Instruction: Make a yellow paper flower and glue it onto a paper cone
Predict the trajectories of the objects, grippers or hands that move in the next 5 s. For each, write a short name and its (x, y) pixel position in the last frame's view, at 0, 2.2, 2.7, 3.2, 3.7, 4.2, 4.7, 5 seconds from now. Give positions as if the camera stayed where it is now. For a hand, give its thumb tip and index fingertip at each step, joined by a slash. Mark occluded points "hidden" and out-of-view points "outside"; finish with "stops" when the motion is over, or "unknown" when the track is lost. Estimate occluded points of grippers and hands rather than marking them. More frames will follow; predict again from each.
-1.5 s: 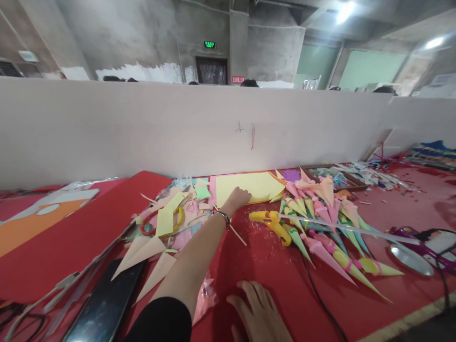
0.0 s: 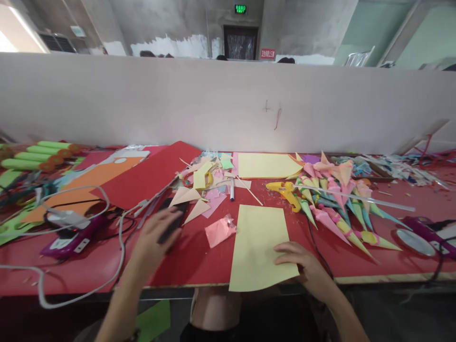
peach paper cone: (185, 196) (185, 196) (185, 196) (190, 194) (198, 202) (208, 212) stops
peach paper cone: (197, 210) (197, 210) (197, 210) (197, 210) (202, 216) (207, 221) stops
left hand: (178, 230)/(182, 215) (155, 237)/(157, 222) (170, 208)/(171, 200) (189, 193)/(186, 181) unknown

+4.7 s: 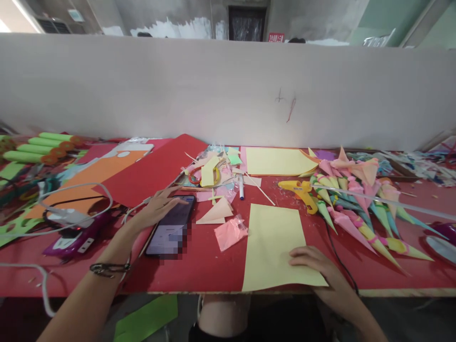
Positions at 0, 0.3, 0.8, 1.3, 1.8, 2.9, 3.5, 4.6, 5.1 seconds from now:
left hand: (180, 199)/(187, 201) (187, 203)/(190, 190) (190, 212)/(194, 190) (175, 205)/(181, 191) (171, 224)/(172, 196) (172, 230)/(174, 205) (161, 210)/(169, 206) (161, 213)/(172, 208) (159, 211)/(171, 215)
right hand: (301, 278)/(290, 268) (300, 281)/(290, 267) (300, 282)/(290, 268) (301, 282)/(289, 268) (301, 283)/(290, 268) (303, 283)/(291, 267) (302, 292)/(291, 268) (302, 291)/(294, 263) unknown

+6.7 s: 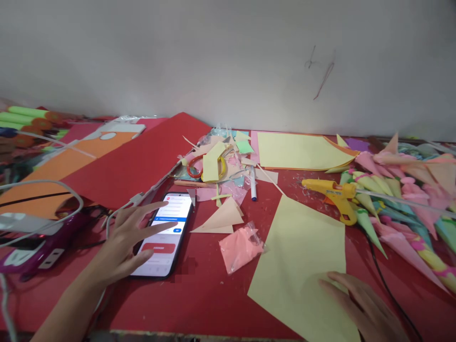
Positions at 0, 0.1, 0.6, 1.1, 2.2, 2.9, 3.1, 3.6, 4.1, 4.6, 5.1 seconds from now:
yellow paper sheet: (303, 269) (303, 269) (303, 265) (299, 258) (311, 276) (302, 267) (300, 265) (299, 264) (300, 263) (301, 263) (302, 265)
left hand: (157, 245)/(174, 226) (158, 248)/(175, 230) (150, 242)/(166, 219) outside/(249, 300) (281, 298)/(265, 249) (266, 281)/(275, 271) (266, 278)/(273, 270) (262, 274)/(269, 261) (282, 278)/(286, 258) (318, 293)/(312, 256) (321, 298)/(323, 264)
right hand: (332, 324)/(322, 285) (332, 324)/(321, 285) (335, 311)/(318, 281) (352, 313)/(310, 279) (352, 300)/(348, 310) (330, 269)/(339, 284) (329, 264)/(338, 279) (329, 263)/(337, 275) (330, 263)/(335, 269) (339, 263)/(337, 243) (344, 266)/(331, 255)

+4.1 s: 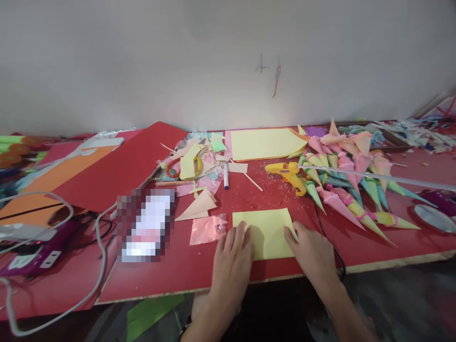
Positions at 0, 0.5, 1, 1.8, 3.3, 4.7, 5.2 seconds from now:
yellow paper sheet: (264, 234) (264, 234) (264, 235) (263, 234) (251, 254) (258, 240) (279, 229)
small pink plastic bag: (209, 229) (209, 229) (209, 229) (209, 229) (209, 229) (209, 229) (221, 218)
left hand: (248, 246)/(252, 231) (274, 251)/(271, 226) (275, 254)/(278, 230) (285, 312)/(295, 256) (256, 282)/(258, 284) (223, 253)/(224, 244) (230, 244)/(234, 223)
right hand: (288, 230)/(294, 235) (293, 229)/(293, 214) (295, 229)/(288, 224) (292, 243)/(281, 232) (269, 263)/(258, 244) (290, 237)/(292, 237) (309, 246)/(307, 240)

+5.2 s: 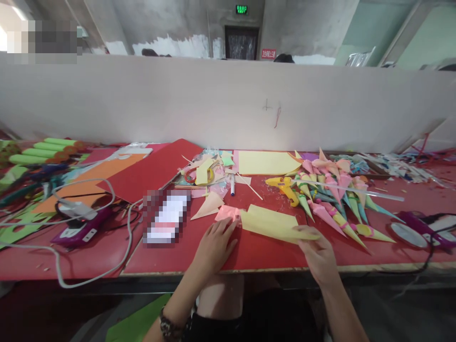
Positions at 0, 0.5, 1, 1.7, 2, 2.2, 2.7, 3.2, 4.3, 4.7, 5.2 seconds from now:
yellow paper sheet: (274, 225) (266, 244) (259, 247) (257, 239) (258, 240) (258, 238) (256, 239) (257, 241) (255, 238) (255, 239) (255, 234)
left hand: (233, 238)/(238, 221) (238, 274)/(257, 249) (239, 268)/(240, 272) (249, 262)/(253, 240) (261, 270)/(260, 242) (261, 270)/(260, 241) (264, 276)/(262, 244) unknown
right hand: (298, 238)/(296, 235) (290, 264)/(293, 269) (281, 255)/(276, 260) (274, 233)/(281, 242) (276, 231)/(281, 239) (275, 232)/(283, 244) (278, 230)/(281, 234) (277, 231)/(281, 234) (276, 228)/(281, 232) (276, 228)/(281, 231) (276, 224)/(280, 225)

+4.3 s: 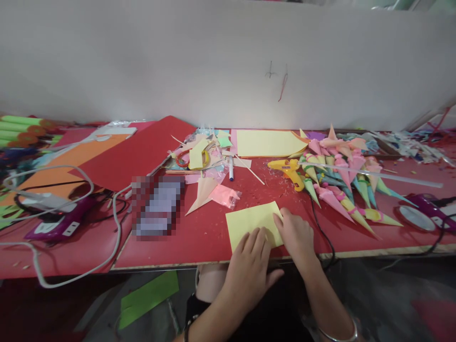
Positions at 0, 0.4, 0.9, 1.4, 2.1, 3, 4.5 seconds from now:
yellow paper sheet: (255, 226) (255, 227) (255, 222) (258, 223) (259, 224) (257, 238) (259, 253)
left hand: (283, 273)/(270, 239) (279, 290)/(277, 244) (259, 286)/(263, 244) (228, 292)/(241, 252) (223, 288)/(238, 254) (235, 269)/(241, 233) (250, 223)/(246, 222)
right hand: (277, 215)/(282, 219) (277, 215)/(282, 218) (277, 211)/(281, 212) (264, 237)/(256, 223) (287, 254)/(278, 239) (274, 252)/(270, 257) (259, 222)/(257, 225)

